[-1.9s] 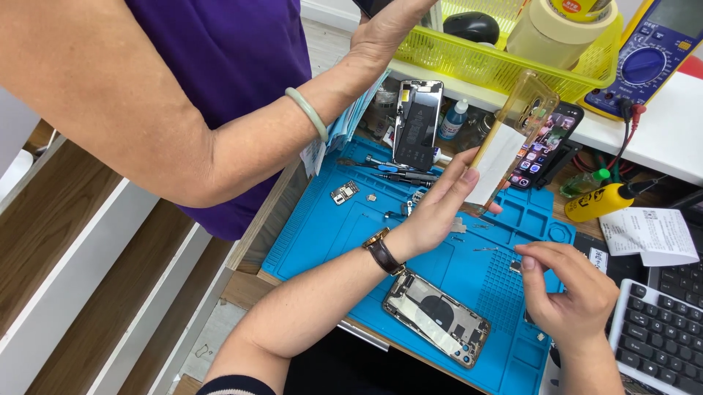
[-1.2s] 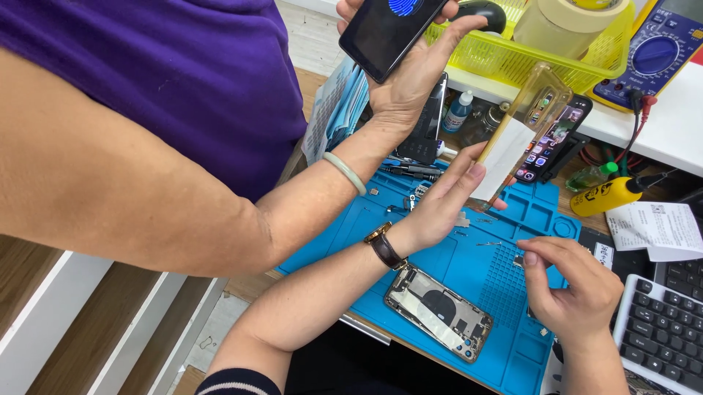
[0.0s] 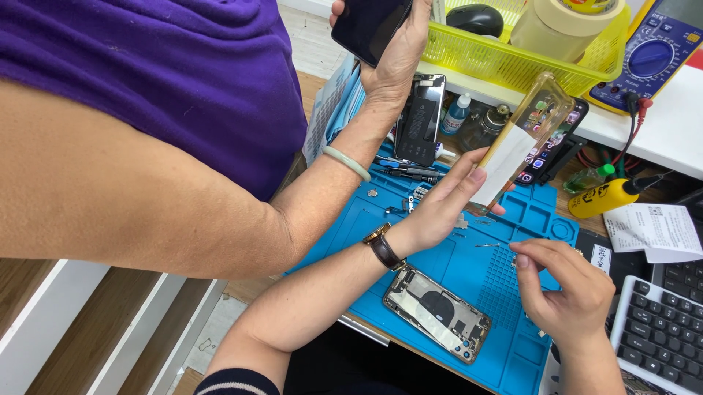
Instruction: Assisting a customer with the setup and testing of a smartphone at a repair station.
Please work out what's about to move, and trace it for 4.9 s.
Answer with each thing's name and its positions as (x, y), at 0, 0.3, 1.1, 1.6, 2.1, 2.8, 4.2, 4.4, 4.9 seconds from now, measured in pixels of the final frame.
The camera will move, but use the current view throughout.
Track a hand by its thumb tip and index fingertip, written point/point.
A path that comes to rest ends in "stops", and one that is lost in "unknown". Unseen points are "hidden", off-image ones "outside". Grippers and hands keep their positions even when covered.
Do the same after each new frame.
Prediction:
clear yellowed phone case with white paper insert: (516, 144) (516, 144) (520, 148) (520, 148) (536, 160) (538, 186) (557, 191) stops
left hand: (480, 175)/(498, 151) (480, 174)/(498, 151) (481, 176)/(502, 155) (481, 175)/(503, 153) (485, 187)/(516, 165) (514, 222)/(524, 182) (503, 215)/(526, 192) stops
right hand: (521, 252)/(512, 251) (521, 251)/(512, 250) (519, 251)/(509, 248) (517, 250)/(509, 248) (530, 241)/(522, 240) (530, 253)/(570, 207) (539, 253)/(578, 214) stops

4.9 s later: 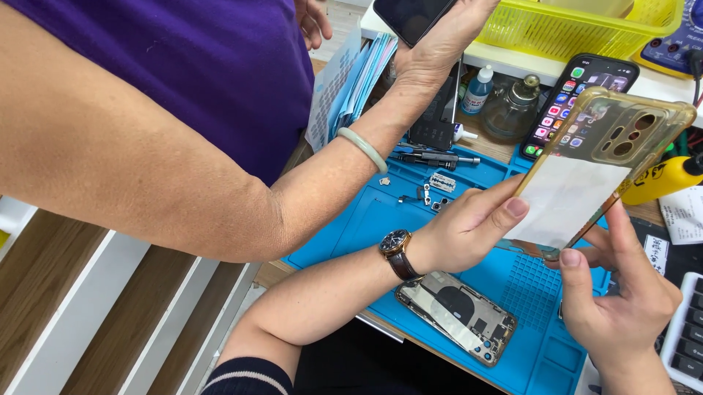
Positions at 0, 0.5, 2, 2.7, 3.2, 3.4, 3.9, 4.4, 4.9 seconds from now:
clear yellowed phone case with white paper insert: (588, 176) (589, 173) (523, 201) (520, 213) (520, 214) stops
left hand: (521, 205)/(552, 178) (521, 203)/(551, 177) (500, 158)/(538, 141) (497, 167)/(543, 134) (496, 167)/(544, 136) (496, 168)/(543, 137) (497, 170)/(541, 136) (500, 170)/(542, 138) (503, 173)/(546, 138)
right hand: (570, 247)/(615, 202) (568, 246)/(612, 201) (547, 248)/(562, 199) (541, 251)/(536, 221) stops

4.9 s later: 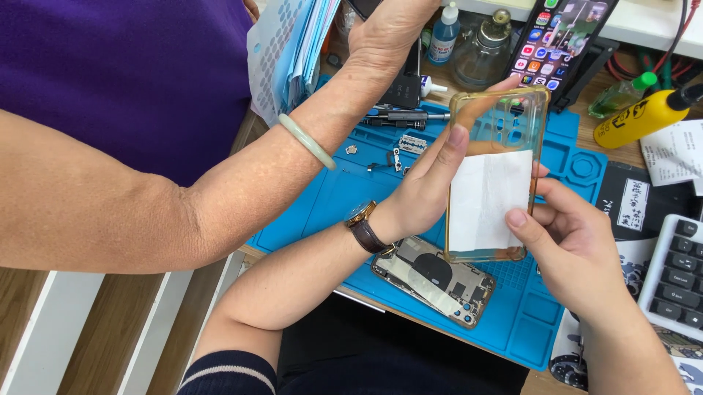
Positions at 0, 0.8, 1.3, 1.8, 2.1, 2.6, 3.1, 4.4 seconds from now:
clear yellowed phone case with white paper insert: (495, 176) (504, 189) (502, 190) (477, 181) (466, 193) (445, 195) (447, 198) (458, 198)
left hand: (462, 134)/(513, 85) (473, 149)/(534, 162) (464, 162)/(526, 134) (448, 139)/(511, 127) (440, 131)/(498, 99) (422, 130)/(467, 92) (426, 134)/(481, 106) (447, 138)/(492, 142)
right hand: (513, 217)/(507, 184) (518, 219)/(508, 191) (517, 216)/(513, 193) (543, 199)/(536, 183) (487, 115)/(496, 48) (340, 73)/outside (336, 62)/outside (323, 62)/outside

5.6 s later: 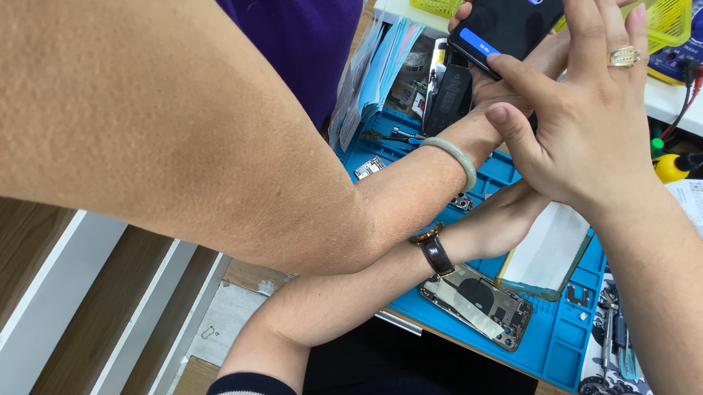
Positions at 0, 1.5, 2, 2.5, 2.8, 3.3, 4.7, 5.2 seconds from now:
clear yellowed phone case with white paper insert: (549, 233) (549, 250) (582, 246) (601, 242) (580, 231) (522, 195) (596, 125) (503, 87)
left hand: (557, 180)/(565, 206) (571, 191)/(589, 171) (581, 182)/(596, 158) (587, 179)/(609, 154) (568, 169)/(593, 151) (502, 133)/(552, 110) (458, 111)/(497, 78) (473, 105)/(480, 65)
right hand: (489, 101)/(491, 53) (534, 161)/(560, 103) (599, 220)/(636, 176) (676, 231)/(697, 207) (680, 225)/(698, 201) (629, 220)/(664, 168) (615, 121)/(604, 92) (490, 139)/(535, 57)

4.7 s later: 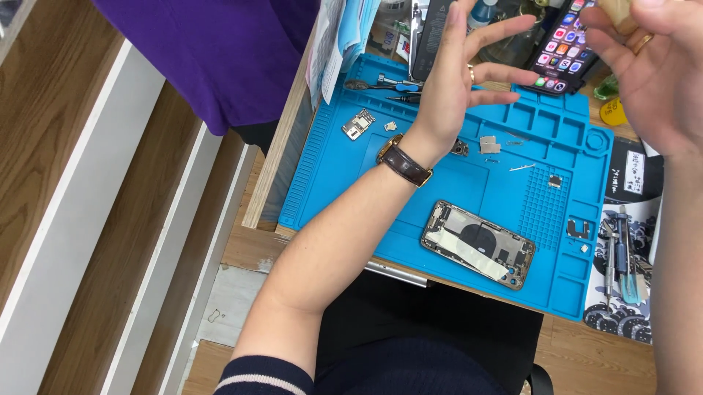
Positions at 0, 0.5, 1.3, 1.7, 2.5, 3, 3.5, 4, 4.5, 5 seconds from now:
clear yellowed phone case with white paper insert: (617, 13) outside outside outside stops
left hand: (456, 25)/outside (473, 15)/outside outside (444, 5)/outside (531, 49)/(554, 75) (527, 82)/(540, 100) (543, 126)/(555, 128) (561, 167)/(563, 171) (577, 193)/(577, 195) (576, 196)/(574, 198)
right hand: (634, 12)/outside (497, 47)/outside outside outside unknown

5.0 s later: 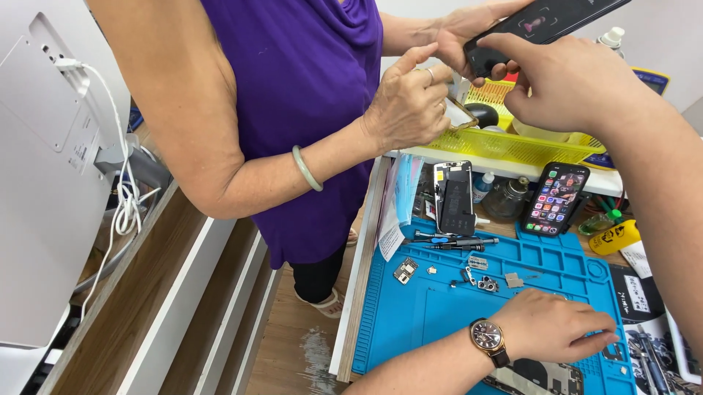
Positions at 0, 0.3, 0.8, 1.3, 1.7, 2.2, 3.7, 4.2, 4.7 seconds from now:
left hand: (610, 337)/(606, 334) (608, 340)/(610, 334) (608, 344)/(611, 337) (610, 341)/(609, 336) (608, 347)/(607, 342) (611, 352)/(602, 349) (614, 360)/(585, 361) stops
right hand: (520, 90)/(492, 46) (562, 66)/(542, 3) (588, 29)/outside (496, 50)/(499, 48) (495, 43)/(497, 47) (496, 28)/(492, 28) (484, 29)/(480, 21) stops

